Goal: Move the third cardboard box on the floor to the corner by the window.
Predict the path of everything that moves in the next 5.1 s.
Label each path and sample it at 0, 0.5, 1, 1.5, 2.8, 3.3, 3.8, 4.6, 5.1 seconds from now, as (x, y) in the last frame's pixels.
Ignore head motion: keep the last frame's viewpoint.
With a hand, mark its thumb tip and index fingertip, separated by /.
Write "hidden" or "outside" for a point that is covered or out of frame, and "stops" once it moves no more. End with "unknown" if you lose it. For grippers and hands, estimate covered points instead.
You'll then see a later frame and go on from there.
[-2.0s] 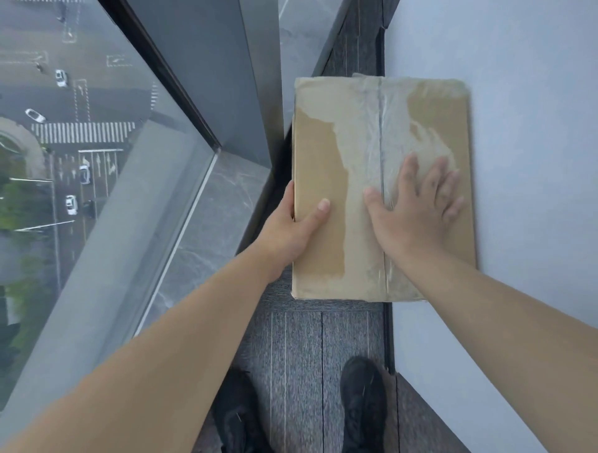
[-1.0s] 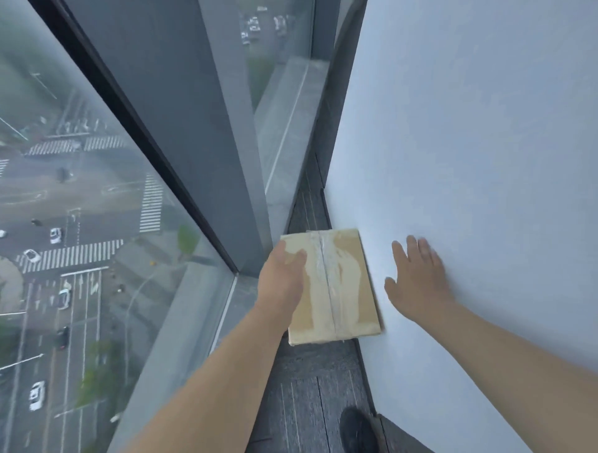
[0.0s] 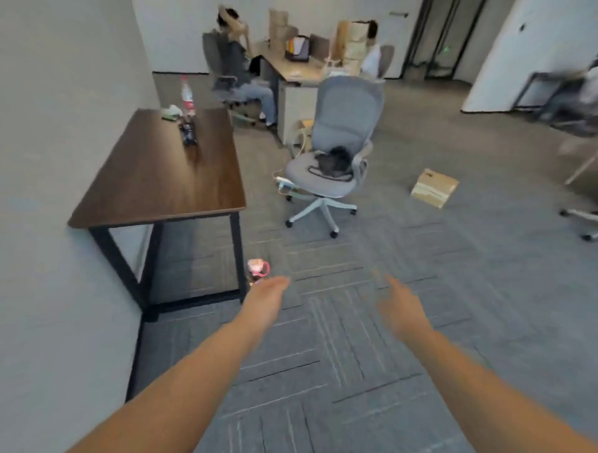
cardboard box with PICO logo: (435, 188) (435, 188) (435, 188) (435, 188) (435, 188) (437, 188) (437, 171) (436, 105) (444, 125)
left hand: (290, 282)/(294, 286) (424, 216)/(417, 218) (450, 166)/(445, 170) (471, 139)/(465, 143) (448, 153)/(443, 154) (433, 174)/(427, 175) (428, 154)/(428, 159) (431, 85)/(424, 99) (462, 112)/(459, 119)
right hand: (380, 300)/(387, 276) (488, 255)/(490, 245) (500, 194)/(504, 192) (506, 159)/(506, 159) (465, 165)/(466, 169) (452, 182)/(457, 188) (453, 163)/(456, 165) (451, 88)/(451, 90) (447, 94)/(446, 101)

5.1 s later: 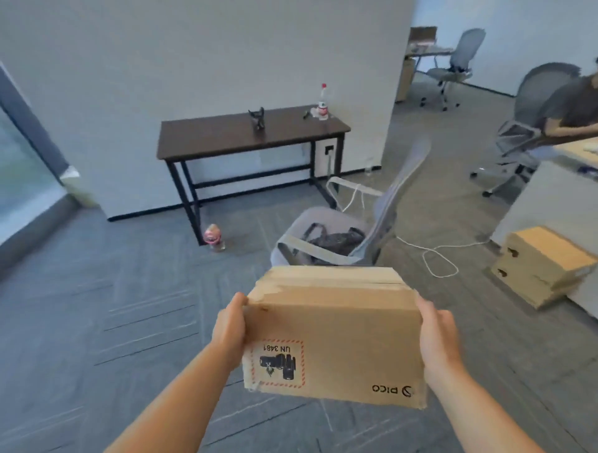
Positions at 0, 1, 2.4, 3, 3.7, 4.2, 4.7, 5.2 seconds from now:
cardboard box with PICO logo: (335, 336) (69, 211) (8, 152) (26, 156) (69, 159) (78, 161) stops
left hand: (248, 297)/(258, 313) outside outside outside (49, 160)/(55, 160) (58, 161)/(61, 160) (62, 164)/(67, 165) (47, 155)/(50, 158)
right hand: (423, 296)/(417, 315) (86, 190)/(97, 190) (16, 125)/(24, 128) (25, 131)/(35, 133) (59, 140)/(63, 141) (67, 145)/(71, 143) (70, 147)/(74, 143) (69, 152)/(77, 151)

